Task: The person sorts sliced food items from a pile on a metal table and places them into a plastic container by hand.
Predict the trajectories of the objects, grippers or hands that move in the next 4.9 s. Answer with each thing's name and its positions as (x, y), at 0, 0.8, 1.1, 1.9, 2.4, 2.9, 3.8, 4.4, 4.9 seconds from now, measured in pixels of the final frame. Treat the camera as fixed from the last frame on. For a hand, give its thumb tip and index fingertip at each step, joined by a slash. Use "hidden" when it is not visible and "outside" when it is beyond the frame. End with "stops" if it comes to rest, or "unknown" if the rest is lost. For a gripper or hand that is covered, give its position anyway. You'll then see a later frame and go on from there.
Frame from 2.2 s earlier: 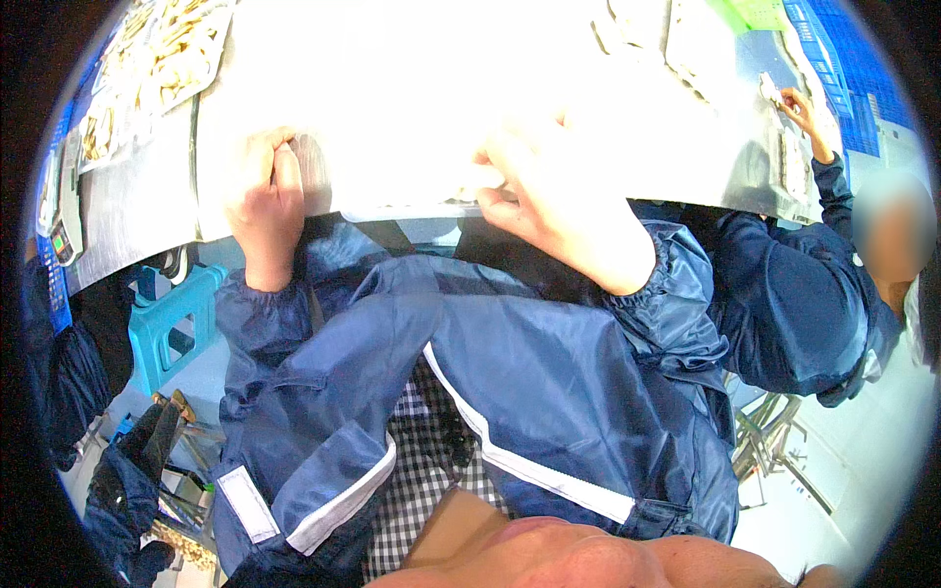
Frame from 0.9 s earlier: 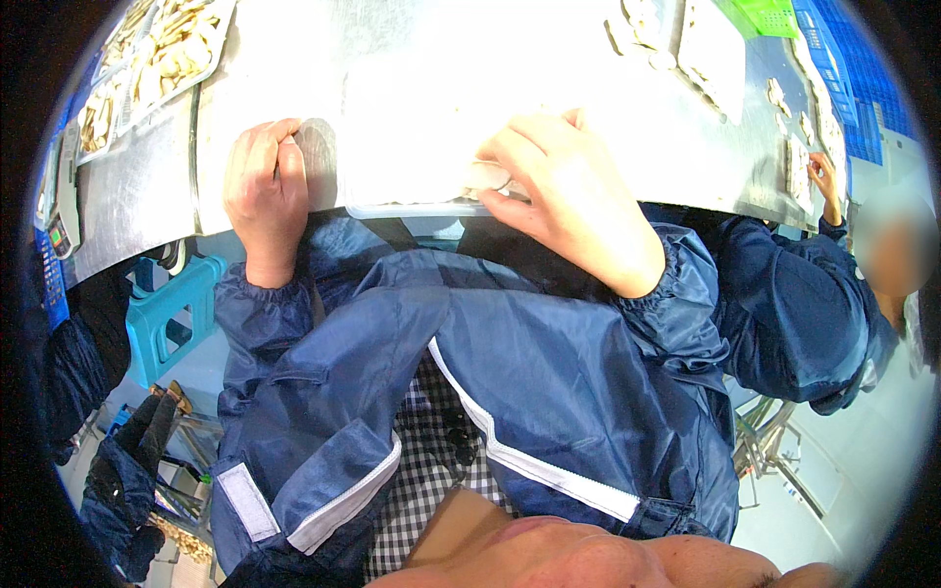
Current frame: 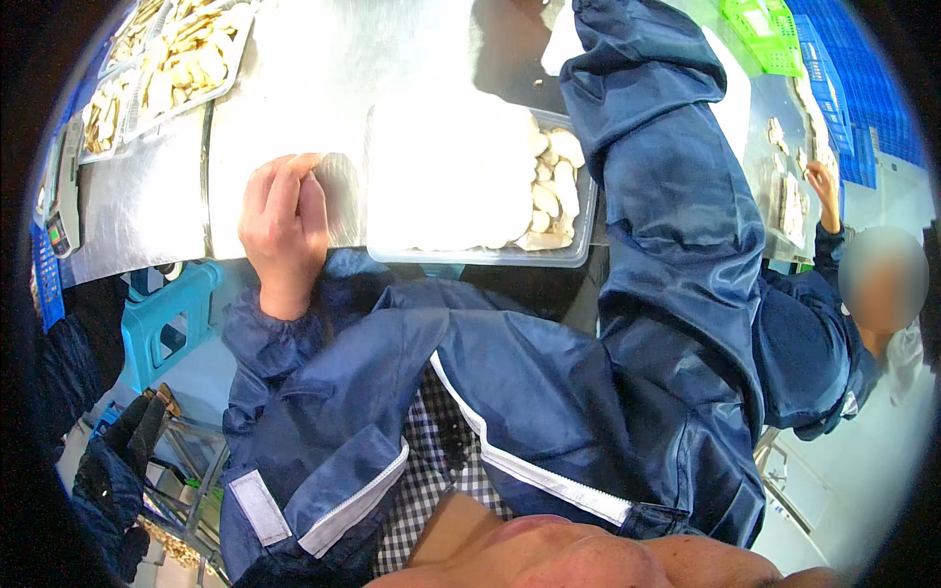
pale oval food slice: hidden hidden hidden hidden (611, 88) (608, 110) stops
pale oval food slice: hidden hidden hidden hidden hidden (654, 50) (551, 121) (547, 120) hidden
left hand: (301, 174)/(310, 155) (300, 154)/(311, 141) (303, 158)/(313, 143) (272, 170)/(274, 144) (279, 166)/(285, 148) (277, 166)/(284, 147) (265, 166)/(272, 150) stops
right hand: outside (511, 240)/(517, 222) (514, 245)/(517, 222) (686, 129)/(688, 123) (630, 93)/(647, 79) (665, 58)/(676, 55) (551, 130)/(555, 106) (550, 129)/(547, 96) (657, 93)/(675, 113)

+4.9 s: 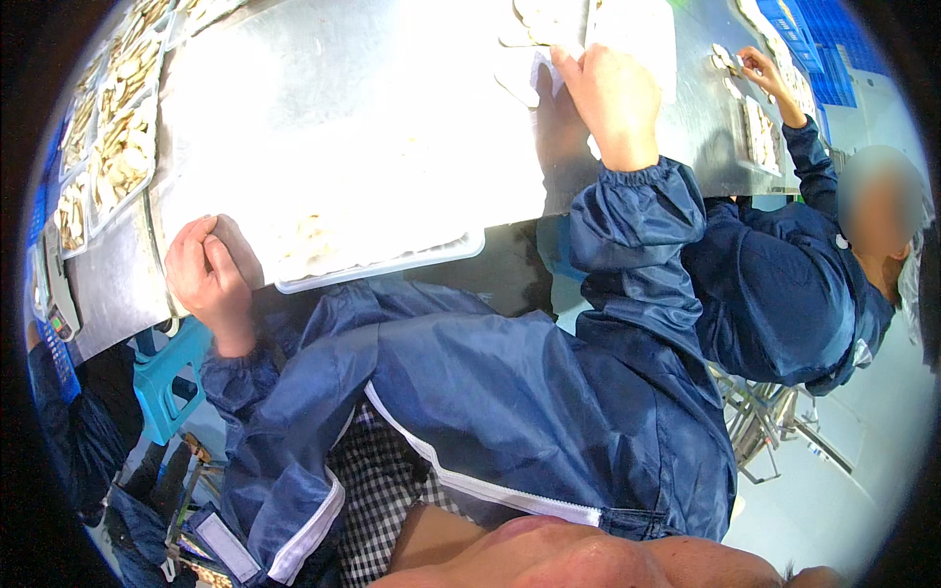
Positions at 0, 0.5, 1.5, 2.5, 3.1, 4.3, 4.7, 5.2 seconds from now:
pale oval food slice: (518, 88) (518, 88) (441, 134) hidden hidden hidden hidden hidden
pale oval food slice: hidden hidden (499, 35) (493, 34) (436, 60) stops
pale oval food slice: hidden hidden hidden hidden (513, 37) (513, 37) (513, 36) (512, 91)
right hand: (558, 54)/(589, 69) (559, 71)/(564, 63) (447, 144)/(439, 117) (507, 41)/(513, 30) (513, 94)/(529, 76) (470, 109)/(475, 86) (522, 47)/(520, 36) (533, 81)/(536, 85)

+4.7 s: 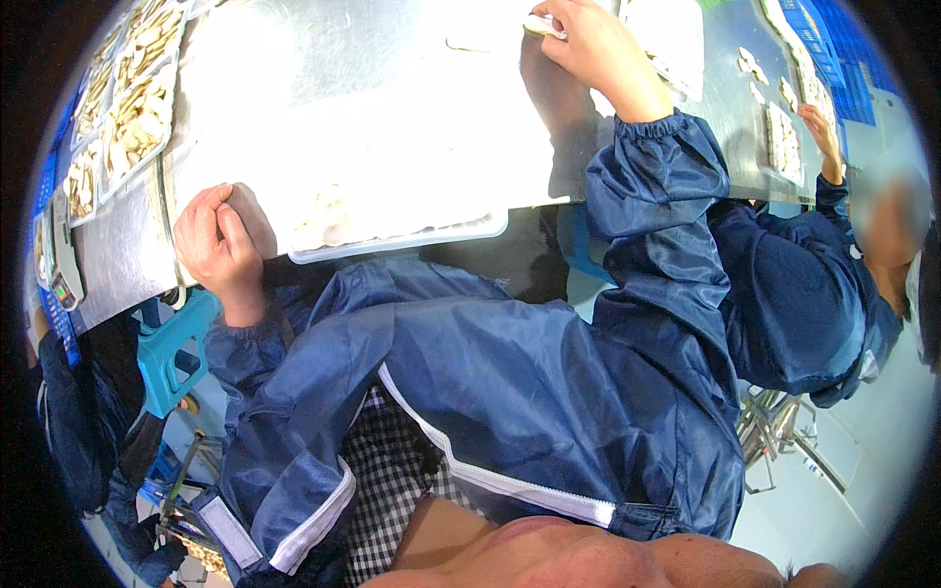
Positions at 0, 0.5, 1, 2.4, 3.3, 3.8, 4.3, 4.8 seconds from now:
pale oval food slice: (544, 25) (542, 79) (549, 87) (454, 154) hidden hidden hidden hidden
pale oval food slice: hidden hidden hidden hidden hidden (555, 6) (490, 137) (448, 166)
right hand: (552, 36)/(550, 26) (564, 70)/(566, 75) (549, 91)/(547, 67) (461, 167)/(457, 134) outside outside (501, 141)/(488, 110) (471, 182)/(454, 153)

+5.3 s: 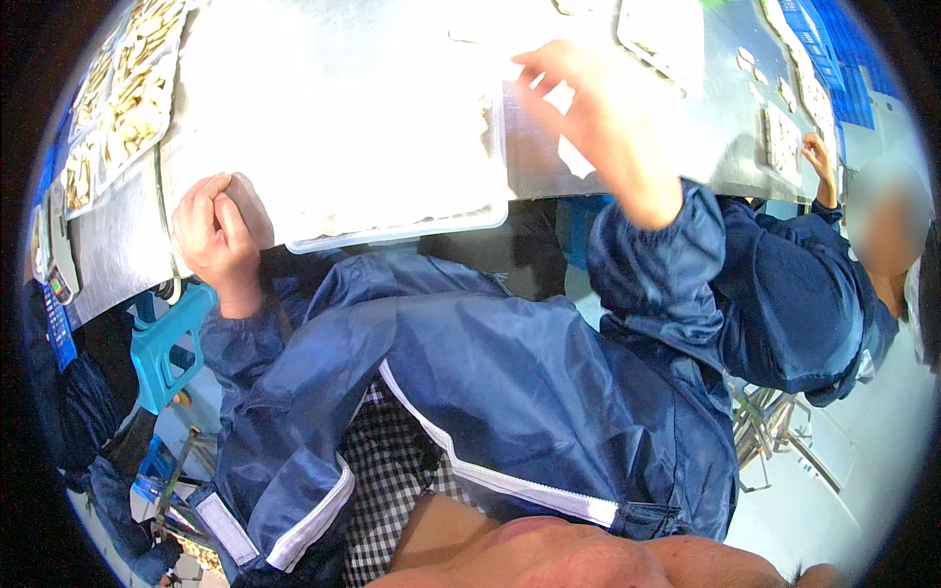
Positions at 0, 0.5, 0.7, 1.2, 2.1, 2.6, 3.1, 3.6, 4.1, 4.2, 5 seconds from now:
pale oval food slice: (472, 34) (472, 34) (472, 34) (472, 34) (472, 34) (472, 34) (472, 34) (486, 33) (483, 174) (480, 188) hidden
pale oval food slice: hidden (567, 1) (532, 21) stops
pale oval food slice: hidden hidden hidden (568, 2) (464, 178) hidden hidden hidden hidden hidden hidden
left hand: (218, 196)/(225, 179) (225, 191)/(233, 173) (239, 192)/(226, 174) (243, 186)/(228, 167) (244, 186)/(232, 183) (224, 188)/(232, 172) stops
right hand: (529, 89)/(527, 59) (566, 2)/(586, 5) outside/(605, 3) (576, 6)/outside (478, 193)/(468, 162) (521, 91)/(525, 69) (528, 15)/(547, 21) (493, 38)/(507, 23) (494, 180)/(504, 147) (489, 196)/(493, 163) (503, 144)/(513, 107)

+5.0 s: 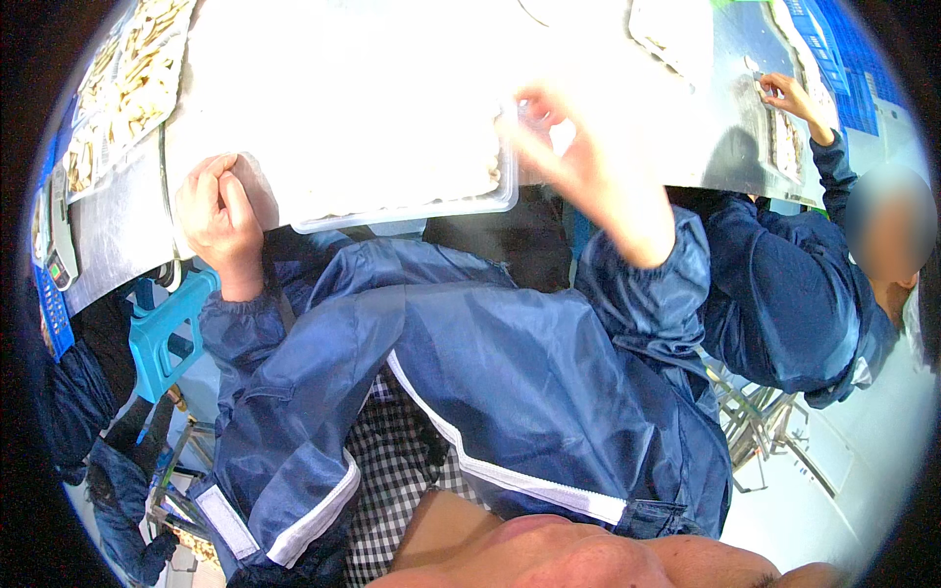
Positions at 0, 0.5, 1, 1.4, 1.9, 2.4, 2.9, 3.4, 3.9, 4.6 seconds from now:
clear plastic tray of neatly arranged slices: (404, 146) (404, 146) (404, 146) (404, 146) (404, 146) (404, 146) (474, 120) outside outside outside
pale oval food slice: (535, 10) (541, 1) (491, 167) (464, 190) hidden hidden hidden hidden hidden hidden
left hand: (222, 172)/(230, 156) (228, 165)/(236, 149) (224, 171)/(233, 154) (226, 167)/(233, 150) (226, 166)/(233, 151) (244, 194)/(231, 161) (291, 189)/(281, 146) (277, 167)/(271, 134) (262, 173)/(256, 146) (271, 179)/(274, 149)
right hand: (506, 130)/(516, 94) (543, 10)/(561, 15) (501, 176)/(501, 149) (490, 200)/(491, 177) (487, 191)/(491, 169) (518, 95)/(512, 70) (565, 93)/(557, 79) (605, 32)/(591, 31) outside outside

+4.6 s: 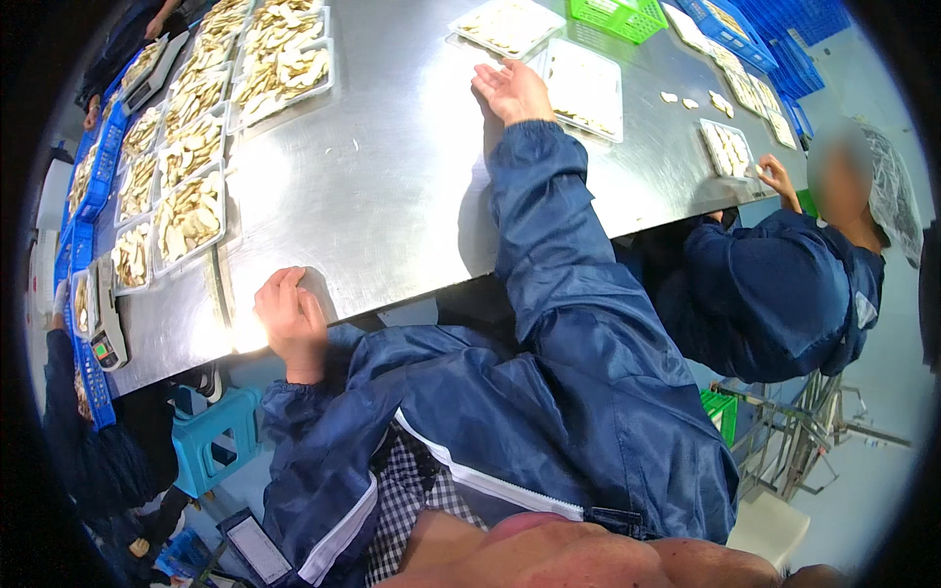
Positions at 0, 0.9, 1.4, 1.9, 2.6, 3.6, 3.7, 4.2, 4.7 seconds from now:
clear plastic tray of neatly arranged slices: (584, 88) (576, 89) (601, 63) stops
clear plastic tray of loosely heaped slices: (190, 218) (190, 218) (190, 218) (190, 218) (190, 218) (228, 246) (254, 253) (301, 231) (349, 123)
left hand: (299, 293)/(299, 270) (295, 289)/(295, 269) (296, 292)/(294, 271) (305, 278)/(305, 263) (167, 292)/(160, 288) (197, 306)/(200, 303) (218, 314)/(220, 305) (240, 266)/(235, 250) (277, 145)/(266, 135)
right hand: (509, 61)/(498, 66) (613, 110)/(607, 115) (623, 93)/(609, 94) (514, 307)/(509, 294) (403, 281)/(400, 266) (453, 217)/(453, 215) (433, 223)/(431, 220) (367, 191)/(373, 191) (421, 113)/(421, 113)

